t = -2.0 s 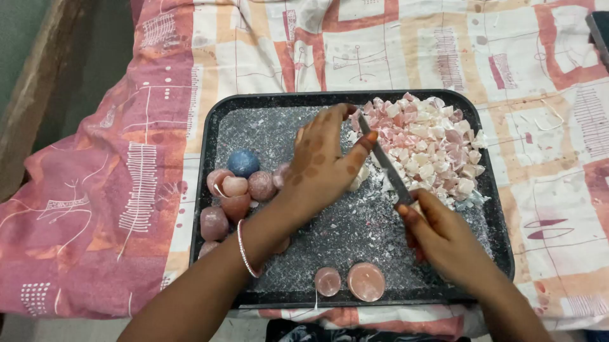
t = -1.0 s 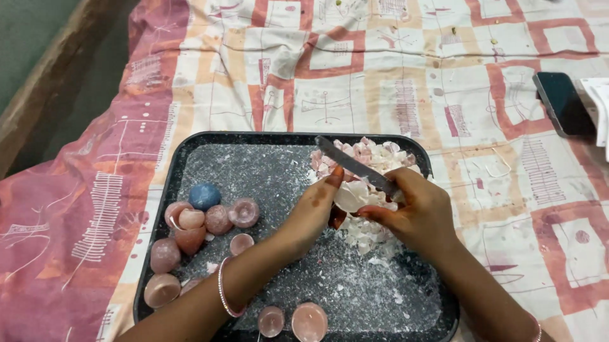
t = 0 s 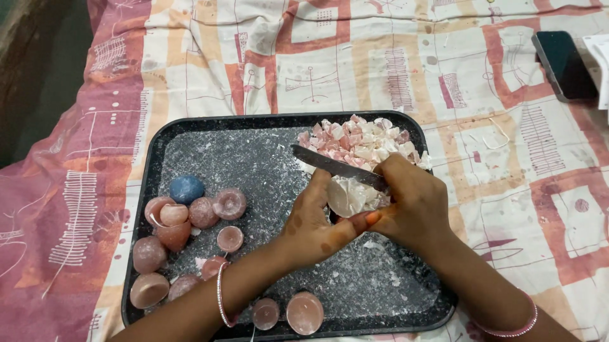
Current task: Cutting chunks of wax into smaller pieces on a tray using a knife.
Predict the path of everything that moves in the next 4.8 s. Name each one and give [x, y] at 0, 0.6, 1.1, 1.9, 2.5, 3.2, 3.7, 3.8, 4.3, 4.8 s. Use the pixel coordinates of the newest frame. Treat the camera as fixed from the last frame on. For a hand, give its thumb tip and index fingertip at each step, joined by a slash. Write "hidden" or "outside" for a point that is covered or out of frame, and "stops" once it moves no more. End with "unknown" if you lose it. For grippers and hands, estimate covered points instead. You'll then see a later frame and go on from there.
steel table knife: [343, 169] [338, 169] [341, 168] [313, 151] [311, 149] [309, 147] [312, 148] [313, 148] [321, 145] [339, 158]
translucent white wax chunk: [346, 197] [353, 198] [349, 198] [344, 193] [344, 192] [341, 186] [338, 184] [340, 182] [343, 177] [346, 187]
left hand: [371, 219]/[354, 169] [371, 216]/[354, 180] [345, 153]/[364, 151] [312, 132]/[328, 167] [278, 126]/[317, 167] [270, 127]/[316, 161] [278, 128]/[308, 164] [282, 126]/[310, 126] [306, 119]/[329, 145] [360, 187]/[355, 156]
right hand: [350, 205]/[383, 181] [360, 211]/[383, 190] [333, 225]/[367, 192] [332, 217]/[370, 197] [327, 213]/[357, 196] [332, 199]/[357, 203] [335, 197]/[349, 204] [336, 193]/[349, 205] [340, 187]/[337, 202] [343, 203]/[377, 189]

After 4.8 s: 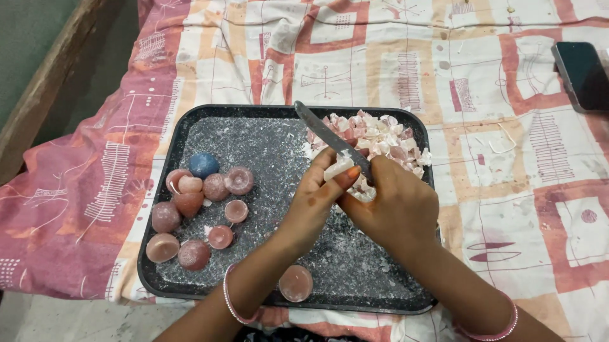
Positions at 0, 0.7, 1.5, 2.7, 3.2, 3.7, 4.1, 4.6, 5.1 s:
steel table knife: [338, 144] [355, 156] [407, 172] [460, 193] [443, 203] [504, 167] [432, 120] [347, 131] [327, 149]
black speckled tray: [293, 206] [293, 206] [293, 206] [293, 206] [297, 202] [338, 193] [305, 203] stops
translucent white wax chunk: [339, 168] [352, 175] hidden hidden hidden hidden hidden hidden hidden
white wax chunk with wick: hidden hidden [334, 198] [378, 206] [381, 223] [373, 285] [341, 175] [335, 184] [325, 176]
left hand: [353, 170]/[354, 144] [344, 168]/[367, 154] [344, 209]/[342, 168] [377, 224]/[391, 187] [382, 241]/[393, 201] [366, 303]/[397, 259] [359, 192]/[347, 158] [340, 205]/[344, 163] [332, 194]/[338, 165]
right hand: [338, 187]/[372, 176] [351, 192]/[351, 197] [426, 187]/[431, 211] [439, 222]/[459, 213] [437, 227]/[452, 212] [485, 199]/[502, 195] [444, 139]/[455, 149] [367, 160]/[370, 152] [330, 195]/[358, 172]

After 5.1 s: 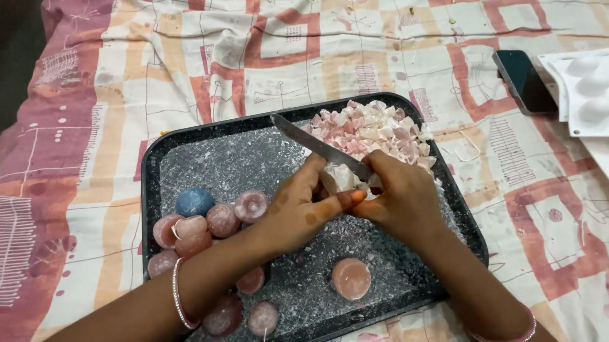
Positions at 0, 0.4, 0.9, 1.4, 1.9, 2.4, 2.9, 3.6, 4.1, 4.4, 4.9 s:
steel table knife: [330, 153] [325, 155] [317, 158] [312, 154] [311, 161] [293, 171] [318, 157] [419, 99] [350, 124] [337, 141] [329, 136]
white wax chunk with wick: [339, 180] [341, 184] [341, 189] [338, 186] [332, 197] [315, 206] [324, 183] [412, 126] [353, 159] [347, 177] [345, 163]
left hand: [356, 197]/[348, 167] [353, 198]/[349, 178] [345, 206]/[345, 189] [340, 196]/[345, 182] [341, 189]/[342, 153] [302, 156]/[303, 185] [279, 134]/[315, 124] [300, 133]/[322, 118] [326, 148]/[342, 125] [350, 165]/[358, 145] [350, 163]/[351, 147]
right hand: [340, 203]/[368, 174] [340, 208]/[368, 184] [337, 212]/[369, 191] [330, 216]/[362, 191] [315, 224]/[341, 194] [300, 237]/[322, 178] [330, 186]/[334, 199] [407, 133]/[402, 136] [344, 178]/[359, 162] [337, 194]/[358, 170] [334, 193]/[347, 146]

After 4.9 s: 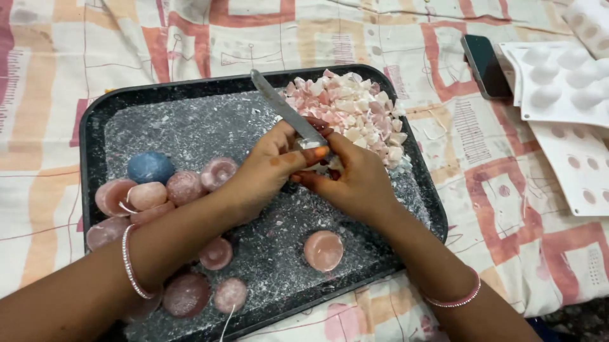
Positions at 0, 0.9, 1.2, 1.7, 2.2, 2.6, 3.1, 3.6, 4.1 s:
steel table knife: [296, 120] [297, 124] [290, 126] [293, 132] [280, 122] [277, 121] [280, 121] [284, 123] [290, 124]
white wax chunk with wick: [310, 150] [307, 153] [303, 157] [301, 171] [301, 170] [301, 167] [302, 163] [305, 160] [306, 154]
left hand: [316, 151]/[317, 134] [318, 159]/[324, 134] [323, 161]/[326, 129] [293, 108]/[308, 136] [266, 91]/[286, 142] [263, 83]/[282, 138] [268, 81]/[284, 136] [269, 75]/[296, 125] [272, 72]/[305, 119]
right hand: [299, 181]/[313, 133] [296, 183]/[310, 138] [292, 190]/[308, 161] [291, 192]/[299, 172] [295, 185]/[304, 176] [295, 181]/[300, 179] [296, 173]/[298, 179] [300, 170]/[301, 191] [324, 152]/[316, 183]

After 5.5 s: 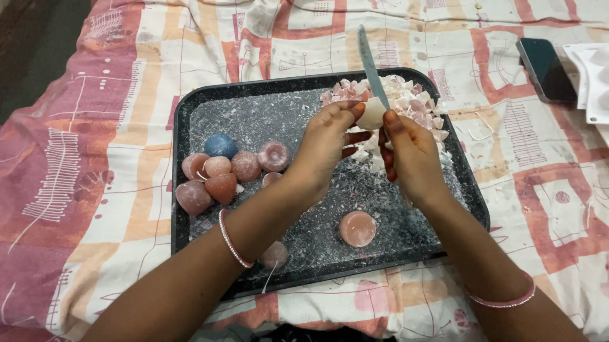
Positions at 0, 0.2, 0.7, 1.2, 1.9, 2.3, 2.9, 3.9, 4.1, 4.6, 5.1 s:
steel table knife: [377, 89] [387, 135] [394, 114] [424, 115] [394, 121] [381, 102] [372, 100] [366, 110] [361, 111] [340, 102] [346, 104]
white wax chunk with wick: [371, 114] [378, 110] [371, 125] [409, 113] [373, 122] [368, 120] [371, 122] [379, 145] [375, 145] [365, 144] [355, 143]
left hand: [356, 108]/[366, 109] [365, 115]/[371, 106] [365, 118]/[376, 117] [350, 115]/[337, 104] [364, 123]/[369, 106] [357, 105]/[375, 103] [369, 119]/[369, 99] [375, 129]/[371, 145] [373, 125]/[367, 145] [352, 100]/[374, 94] [355, 126]/[374, 100]
right hand: [392, 113]/[382, 144] [402, 108]/[384, 147] [384, 118]/[375, 127] [421, 95]/[407, 113] [393, 115]/[381, 128] [363, 130]/[379, 125] [366, 128]/[390, 138] [361, 137]/[382, 146] [365, 141]/[365, 143] [351, 143]/[350, 148] [376, 137]/[361, 152]

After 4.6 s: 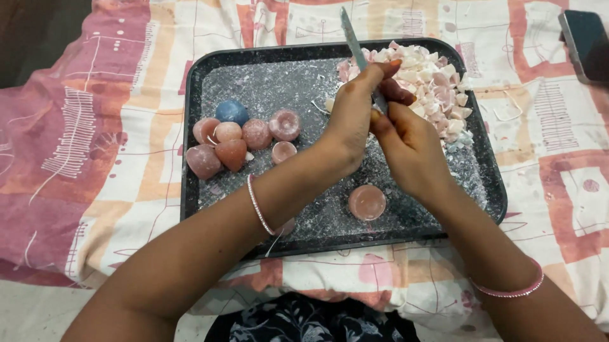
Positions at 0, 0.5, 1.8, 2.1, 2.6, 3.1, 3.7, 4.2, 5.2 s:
steel table knife: [365, 72] [371, 75] [423, 65] [401, 70] [408, 72] [371, 86] [349, 104] [335, 98] [341, 100]
white wax chunk with wick: [388, 119] [378, 117] [390, 98] [396, 98] [398, 100] [383, 123] [357, 130] [350, 129] [355, 129]
left hand: [378, 70]/[402, 65] [379, 100]/[402, 71] [384, 89]/[392, 88] [381, 88]/[394, 96] [410, 100]/[408, 85] [399, 94]/[402, 75] [346, 75]/[350, 102] [329, 66]/[340, 105] [345, 78]/[363, 75]
right hand: [374, 117]/[371, 124] [400, 112]/[382, 128] [403, 100]/[410, 106] [387, 114]/[404, 118] [394, 114]/[413, 121] [367, 133]/[394, 137] [347, 136]/[372, 146] [343, 138]/[362, 144] [349, 136]/[355, 139]

